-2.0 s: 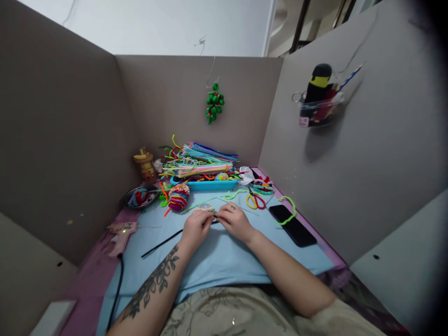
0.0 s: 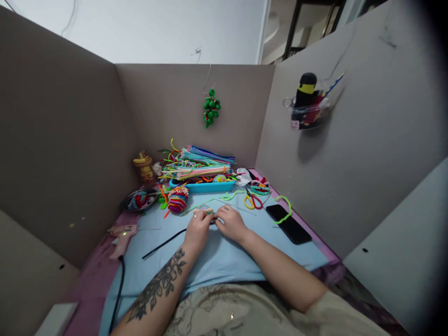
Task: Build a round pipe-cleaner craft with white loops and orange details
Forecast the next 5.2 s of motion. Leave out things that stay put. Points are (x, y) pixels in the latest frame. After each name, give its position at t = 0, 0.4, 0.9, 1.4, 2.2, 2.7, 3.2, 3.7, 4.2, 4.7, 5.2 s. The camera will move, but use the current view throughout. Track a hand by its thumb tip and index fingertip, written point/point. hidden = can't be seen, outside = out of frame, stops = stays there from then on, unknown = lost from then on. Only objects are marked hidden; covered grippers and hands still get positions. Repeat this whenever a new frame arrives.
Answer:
right hand: (215, 219)/(213, 219) (215, 214)/(215, 215) (217, 213)/(213, 207) (215, 217)/(212, 216) (215, 210)/(213, 211) (216, 218)/(211, 217) (217, 215)/(213, 215) (217, 215)/(215, 216) (215, 213)/(217, 215) (220, 213)/(215, 209) (216, 214)/(215, 216)

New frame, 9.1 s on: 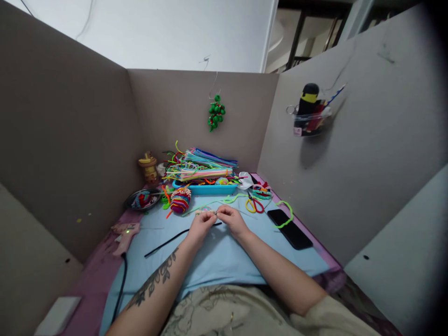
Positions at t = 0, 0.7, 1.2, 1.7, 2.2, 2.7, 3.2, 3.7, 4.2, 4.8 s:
left hand: (218, 216)/(214, 222) (217, 218)/(219, 212) (214, 216)/(217, 213) (214, 217)/(217, 214) (213, 216)/(216, 211) (214, 218)/(216, 212) (213, 218)/(216, 213) (211, 217)/(216, 214) (211, 216)/(215, 212) (212, 217)/(213, 220)

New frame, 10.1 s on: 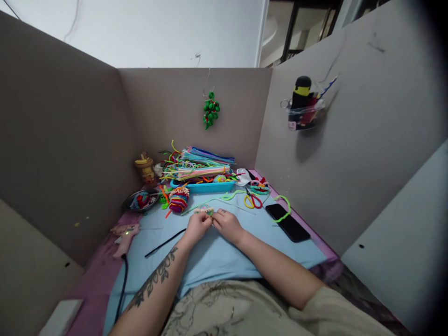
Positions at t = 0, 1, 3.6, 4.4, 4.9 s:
clear bag with white card: hidden hidden (160, 163) (148, 159) (178, 158)
left hand: (210, 220)/(210, 225) (214, 218)/(210, 226) (168, 177)/(169, 175) (138, 156)/(135, 157) (167, 154)/(168, 158)
right hand: (214, 218)/(213, 223) (213, 218)/(211, 218) (211, 176)/(208, 166) (212, 172)/(209, 163) (187, 152)/(182, 147)

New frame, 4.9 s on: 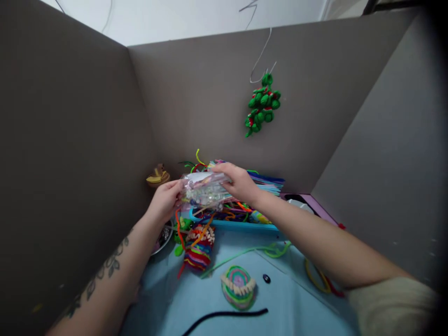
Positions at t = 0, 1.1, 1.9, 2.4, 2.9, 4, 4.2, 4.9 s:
clear bag with white card: (203, 189) (161, 171) (123, 142) (140, 162) (200, 180) (176, 194) (178, 194) (185, 198)
clear bag with pastel pieces: (211, 184) (222, 163) (186, 152) hidden hidden hidden hidden hidden
left hand: (187, 183)/(188, 187) (153, 178)/(147, 183) (122, 168)/(110, 170) (125, 177)/(118, 175) (186, 185)/(188, 188) (205, 187)/(207, 190) (203, 188)/(205, 191) (211, 195)/(212, 199)
right hand: (218, 181)/(211, 172) (252, 158)/(245, 165) (202, 151)/(193, 161) (189, 157)/(189, 166) (213, 191)/(209, 185) (219, 193)/(229, 203) (228, 191)/(230, 191) (231, 196)/(222, 193)

